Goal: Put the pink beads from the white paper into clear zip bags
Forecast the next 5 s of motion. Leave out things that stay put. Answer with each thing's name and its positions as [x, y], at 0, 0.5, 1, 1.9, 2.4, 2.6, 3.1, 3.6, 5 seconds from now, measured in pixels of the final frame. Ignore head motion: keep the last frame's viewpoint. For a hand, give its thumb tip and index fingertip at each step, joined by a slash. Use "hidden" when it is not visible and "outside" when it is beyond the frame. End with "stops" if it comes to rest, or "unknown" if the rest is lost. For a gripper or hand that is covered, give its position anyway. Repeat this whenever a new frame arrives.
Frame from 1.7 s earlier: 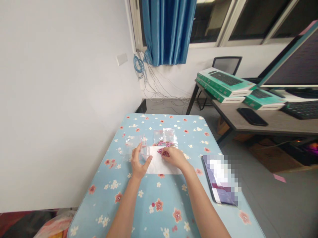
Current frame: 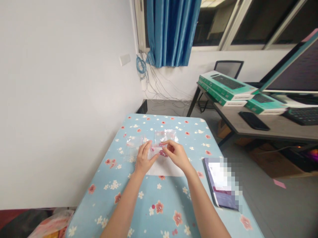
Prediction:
small clear zip bag: [153, 152] [153, 153] [153, 153] [152, 153] [153, 153] [152, 153] [157, 156] [158, 158] [157, 159]
pink bead: hidden hidden [164, 153] [155, 150] hidden hidden hidden hidden hidden
left hand: [157, 153]/[152, 142] [157, 153]/[149, 142] [158, 153]/[151, 142] [157, 153]/[151, 142] [156, 153]/[150, 142] [155, 152]/[150, 143] [150, 149]/[150, 151] [154, 151]/[153, 153] [158, 154]/[158, 156]
right hand: [163, 148]/[162, 146] [165, 155]/[166, 155] [165, 155]/[165, 156] [158, 151]/[157, 151] [158, 155]/[161, 152] [160, 152]/[160, 153] [164, 150]/[164, 152] [163, 152]/[164, 153] [162, 154]/[164, 158]

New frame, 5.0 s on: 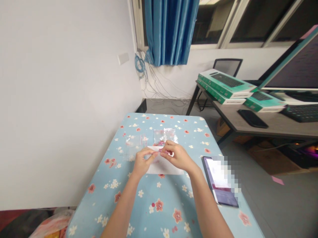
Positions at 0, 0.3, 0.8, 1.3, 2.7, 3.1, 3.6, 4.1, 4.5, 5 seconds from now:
small clear zip bag: [157, 157] [159, 155] [160, 143] [163, 136] stops
small clear zip bag: hidden hidden hidden hidden [142, 155] [143, 153] [156, 156] [157, 154] [154, 154] [149, 153]
left hand: [157, 153]/[157, 155] [157, 153]/[163, 150] [155, 143]/[155, 143] [158, 132]/[156, 132] [143, 155]/[144, 152] [140, 153]/[142, 151] [152, 150]/[153, 152] [165, 163]/[155, 144] [160, 158]/[152, 144] [154, 154]/[145, 142]
right hand: [161, 153]/[163, 156] [166, 151]/[167, 154] [168, 143]/[168, 141] [165, 145]/[163, 142] [146, 160]/[144, 153] [151, 153]/[149, 148] [161, 153]/[160, 155] [161, 151]/[162, 155] [159, 149]/[160, 153] [166, 155]/[165, 154]

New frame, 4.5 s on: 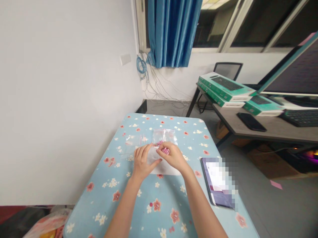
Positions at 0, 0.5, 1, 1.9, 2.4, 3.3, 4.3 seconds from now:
pink bead: hidden hidden [164, 154] [154, 151] hidden hidden hidden
left hand: [159, 158]/[152, 144] [153, 154]/[145, 142] [154, 154]/[146, 142] stops
right hand: [158, 149]/[159, 153] [165, 155]/[164, 154] [165, 155]/[164, 156] [155, 152]/[154, 151] [166, 149]/[166, 148] [167, 156]/[166, 156] [165, 158]/[165, 157]

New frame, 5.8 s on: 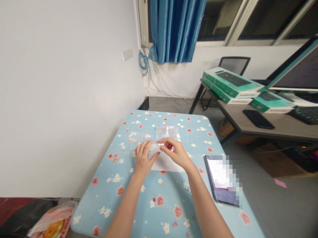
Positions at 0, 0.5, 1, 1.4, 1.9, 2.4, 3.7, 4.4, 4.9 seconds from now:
pink bead: hidden hidden [166, 148] [156, 148] hidden hidden hidden hidden hidden
pink bead: hidden hidden hidden hidden hidden hidden [171, 149] [156, 149] hidden
right hand: [161, 146]/[159, 145] [171, 156]/[169, 155] [167, 150]/[167, 151] [157, 149]/[156, 149] [162, 147]/[161, 145] [171, 151]/[173, 152] [172, 151]/[172, 152] [157, 151]/[157, 151] [170, 146]/[169, 144]

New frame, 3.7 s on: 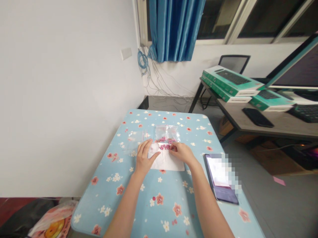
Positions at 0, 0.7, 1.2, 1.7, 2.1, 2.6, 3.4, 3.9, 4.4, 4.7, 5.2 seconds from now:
pink bead: [170, 148] [156, 148] hidden hidden hidden hidden hidden hidden hidden hidden hidden
pink bead: hidden hidden hidden hidden hidden [174, 146] [155, 149] hidden hidden hidden hidden
pink bead: hidden hidden hidden hidden hidden hidden hidden hidden [174, 147] [173, 145] [156, 147]
right hand: [171, 150]/[172, 151] [156, 150]/[156, 150] [169, 145]/[169, 143] [176, 149]/[175, 147] [176, 148]/[174, 147] [176, 147]/[175, 147] [156, 149]/[156, 148] [174, 148]/[172, 146] [175, 149]/[174, 149] [174, 146]/[173, 146] [158, 149]/[157, 149]

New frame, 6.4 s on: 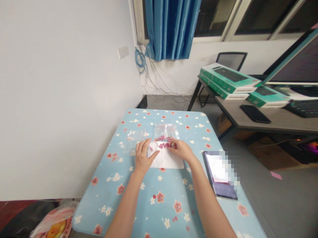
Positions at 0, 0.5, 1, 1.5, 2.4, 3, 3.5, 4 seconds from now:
small clear zip bag: [153, 147] [153, 147] [152, 147] [152, 148] [152, 148] [155, 152] [155, 154] [156, 156]
pink bead: hidden [167, 146] [165, 143] [155, 147] hidden hidden hidden hidden
left hand: [157, 150]/[151, 139] [157, 150]/[151, 139] [157, 150]/[151, 139] [156, 150]/[151, 139] [156, 150]/[148, 138] [149, 145]/[150, 150] [153, 147]/[153, 150] [156, 150]/[156, 152]
right hand: [170, 148]/[170, 147] [167, 147]/[169, 148] [165, 144]/[166, 144] [155, 147]/[155, 148] [159, 148]/[159, 150] [160, 145]/[162, 149] [156, 149]/[158, 152] [158, 151]/[159, 154]

